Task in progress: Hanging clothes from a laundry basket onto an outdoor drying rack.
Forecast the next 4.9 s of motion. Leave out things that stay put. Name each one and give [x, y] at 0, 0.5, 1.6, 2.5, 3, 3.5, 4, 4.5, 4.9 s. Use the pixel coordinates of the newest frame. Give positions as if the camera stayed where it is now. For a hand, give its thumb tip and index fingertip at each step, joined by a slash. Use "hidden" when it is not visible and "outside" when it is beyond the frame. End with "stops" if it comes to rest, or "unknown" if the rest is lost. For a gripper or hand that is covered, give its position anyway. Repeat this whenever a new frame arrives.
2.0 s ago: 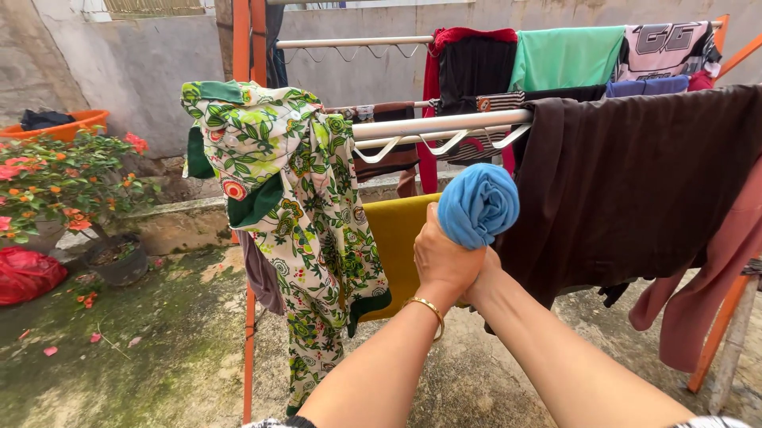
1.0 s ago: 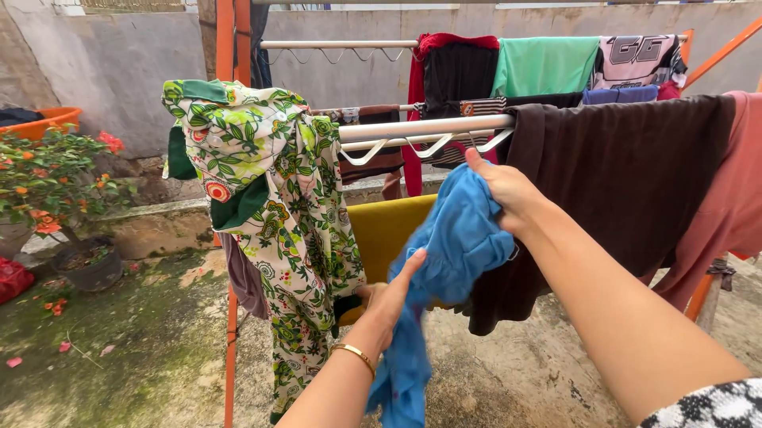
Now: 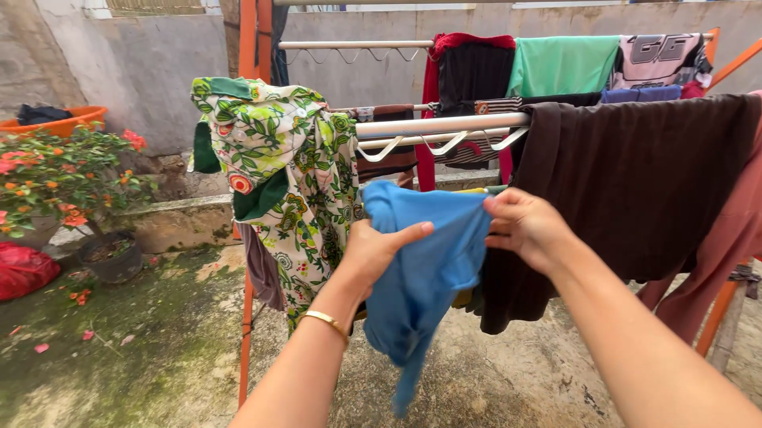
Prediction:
blue long-sleeved shirt: [419, 267] [454, 299] [394, 182] [287, 186] [287, 186] [335, 210] [289, 208] [299, 203] [367, 200]
green and white floral garment: [292, 196] [292, 196] [292, 196] [237, 169] [35, 218] [159, 318] [237, 339] [252, 335] [253, 305]
left hand: [427, 229]/[413, 229] [356, 315]/[345, 301] [304, 57]/[280, 33] [246, 143]/[159, 150] [44, 105]/[87, 101] [183, 255]/[195, 253] [278, 283]/[228, 234] [305, 283]/[255, 233] [320, 206]/[278, 187]
right hand: [488, 200]/[493, 207] [529, 132]/[526, 134] [452, 96]/[462, 80] [295, 28]/[288, 16] [115, 53]/[108, 50] [327, 142]/[344, 134] [226, 92]/[242, 86] [260, 99]/[272, 116] [330, 98]/[343, 106]

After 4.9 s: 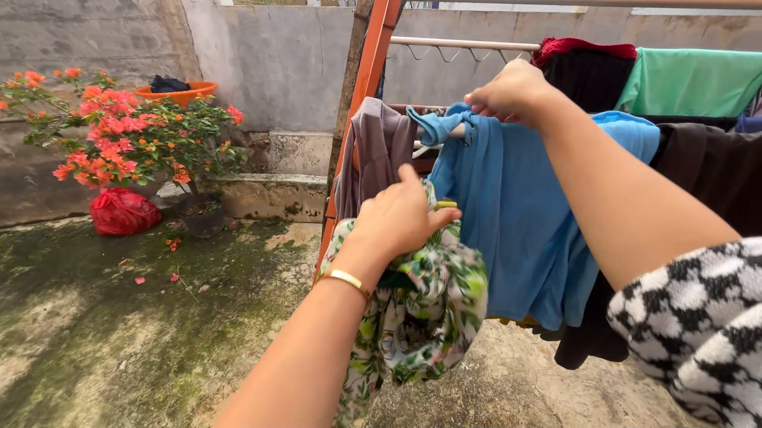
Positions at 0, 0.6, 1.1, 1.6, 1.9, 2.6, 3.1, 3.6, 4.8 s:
blue long-sleeved shirt: [524, 214] [562, 205] [537, 197] [544, 206] [552, 207] [545, 199] [547, 209] [549, 188] [542, 182]
green and white floral garment: [411, 303] [453, 264] [426, 241] [426, 250] [428, 257] [439, 250] [442, 251] [434, 240] [427, 244]
left hand: [457, 210]/[409, 184] [489, 136]/[446, 143] [412, 100]/[408, 124] [441, 121]/[405, 108] [457, 143]/[421, 109] [436, 128]/[432, 133] [431, 110]/[417, 131] [427, 104]/[420, 122] [410, 115]/[413, 128]
right hand: [467, 99]/[477, 109] [450, 97]/[458, 107] [591, 127]/[605, 116] [587, 230]/[586, 223] [640, 220]/[651, 233] [607, 101]/[611, 107] [607, 99]/[613, 88] [622, 96]/[614, 115] [412, 78]/[408, 87]

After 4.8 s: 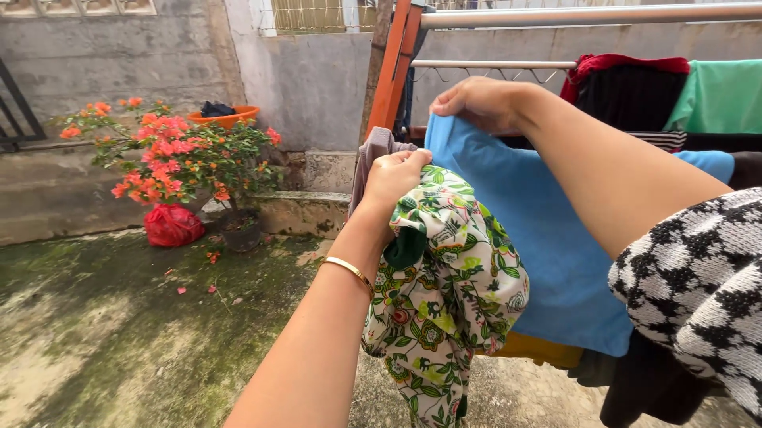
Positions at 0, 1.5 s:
green and white floral garment: [443, 285] [186, 278]
left hand: [427, 153]/[430, 165] [177, 230]/[160, 226]
right hand: [431, 115]/[428, 123] [224, 204]/[209, 208]

